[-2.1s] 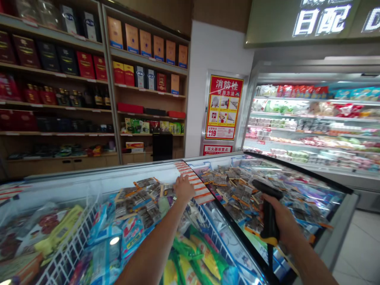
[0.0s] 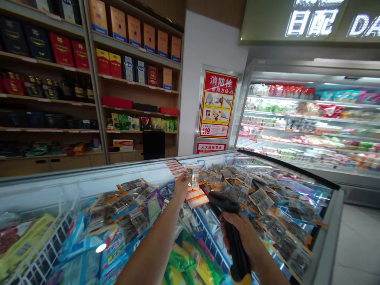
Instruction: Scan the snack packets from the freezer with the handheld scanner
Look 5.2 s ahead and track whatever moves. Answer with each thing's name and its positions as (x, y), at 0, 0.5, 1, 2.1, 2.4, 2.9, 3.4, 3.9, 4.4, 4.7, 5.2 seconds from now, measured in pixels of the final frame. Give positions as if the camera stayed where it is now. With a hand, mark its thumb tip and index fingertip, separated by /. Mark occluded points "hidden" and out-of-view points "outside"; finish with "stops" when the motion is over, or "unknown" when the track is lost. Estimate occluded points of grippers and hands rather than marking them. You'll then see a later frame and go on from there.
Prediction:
black and yellow handheld barcode scanner: (233, 234) (234, 234) (230, 234) (237, 228) (239, 224) (237, 227) (237, 228) (237, 233) (240, 236) (238, 235) (265, 232)
right hand: (223, 212)/(220, 218) (225, 210)/(223, 220) (221, 209)/(219, 217) (229, 206)/(226, 215) (231, 202)/(227, 209) (229, 204)/(227, 212) (228, 206)/(227, 214) (228, 208)/(225, 216) (230, 211)/(226, 217) (229, 212)/(226, 220) (254, 207)/(251, 214)

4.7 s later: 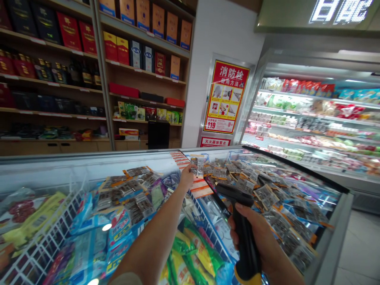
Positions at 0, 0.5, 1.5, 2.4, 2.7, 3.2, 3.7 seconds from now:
black and yellow handheld barcode scanner: (243, 226) (271, 226) (307, 221) (290, 214) (272, 213) (229, 218) (227, 223)
clear snack packet with blue trim: hidden hidden hidden (178, 201) (189, 181) (192, 169) (189, 168)
left hand: (192, 176)/(197, 169) (197, 174)/(200, 169) (193, 175)/(196, 166) (178, 199)/(175, 185) (191, 175)/(188, 170) (192, 166)/(188, 162) (190, 166)/(186, 161)
right hand: (235, 203)/(230, 211) (262, 201)/(257, 208) (294, 202)/(298, 208) (281, 197)/(281, 202) (263, 193)/(260, 199) (223, 198)/(221, 206) (221, 204)/(217, 214)

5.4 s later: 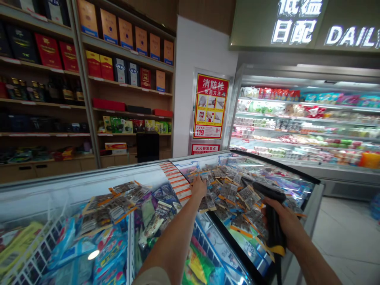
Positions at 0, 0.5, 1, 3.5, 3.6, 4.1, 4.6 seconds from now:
black and yellow handheld barcode scanner: (272, 217) (243, 211) (237, 214) (254, 226) (245, 225) (246, 228) (242, 227)
clear snack packet with orange trim: hidden (118, 205) (140, 202) (143, 203) (146, 202) (161, 196) (162, 196)
left hand: (204, 180)/(201, 175) (149, 189)/(144, 182) (167, 194)/(172, 189) (179, 181)/(179, 177) (165, 184)/(164, 180) (174, 202)/(179, 196) (185, 203)/(185, 195)
right hand: (262, 198)/(264, 205) (234, 196)/(234, 202) (228, 197)/(229, 208) (243, 206)/(243, 215) (236, 206)/(235, 214) (237, 208)/(235, 217) (233, 208)/(233, 216)

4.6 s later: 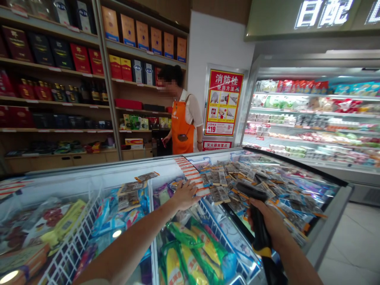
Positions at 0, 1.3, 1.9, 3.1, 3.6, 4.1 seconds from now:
black and yellow handheld barcode scanner: (257, 217) hidden (225, 218) (225, 220) (260, 208) (297, 213)
clear snack packet with orange trim: (180, 186) (188, 173) (189, 173) (189, 173) (198, 176) hidden
left hand: (200, 194)/(200, 188) (187, 169)/(187, 167) (188, 170)/(187, 168) (188, 170)/(186, 168) (196, 171)/(195, 169) unknown

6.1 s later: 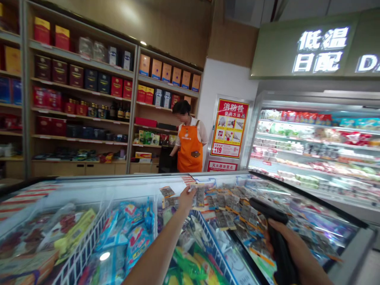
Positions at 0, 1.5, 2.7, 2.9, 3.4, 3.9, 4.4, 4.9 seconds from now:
black and yellow handheld barcode scanner: (277, 237) (283, 240) (250, 240) (250, 240) (245, 240) (289, 230) (307, 241) (281, 229)
clear snack packet with orange trim: hidden (203, 220) (213, 193) (213, 193) (212, 192) (218, 193) (233, 196) hidden
left hand: (197, 188)/(196, 186) (206, 217)/(206, 207) (214, 191)/(214, 191) (214, 191)/(214, 191) (213, 191)/(213, 190) (217, 190)/(217, 188) (234, 195)/(231, 186) (181, 201)/(180, 200)
right hand: (266, 219)/(266, 236) (271, 219)/(270, 226) (242, 220)/(240, 229) (242, 220)/(240, 228) (238, 220)/(237, 230) (279, 213)/(282, 223) (297, 222)/(299, 229) (272, 214)/(273, 220)

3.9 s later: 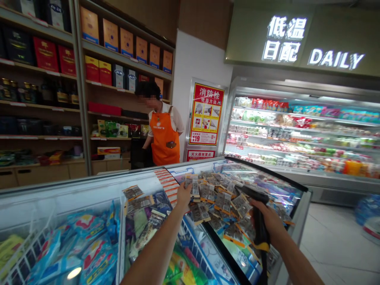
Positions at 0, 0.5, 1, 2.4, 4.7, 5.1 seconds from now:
black and yellow handheld barcode scanner: (258, 215) (272, 221) (252, 216) (214, 245) (262, 225) (250, 220)
clear snack packet with orange trim: (192, 186) (208, 186) hidden hidden hidden hidden
clear snack packet with orange trim: (142, 203) (142, 203) (145, 203) (179, 189) hidden hidden
dark snack packet with orange trim: (132, 192) (132, 192) (132, 192) (132, 192) (131, 195) (154, 200)
left hand: (191, 184)/(191, 181) (209, 185)/(206, 177) (148, 203)/(148, 202) (179, 188)/(177, 188) (144, 197)/(140, 193) (164, 200)/(163, 199)
right hand: (250, 200)/(252, 209) (265, 204)/(266, 210) (244, 203)/(245, 208) (205, 221)/(204, 231) (252, 208)/(255, 213) (240, 204)/(241, 209)

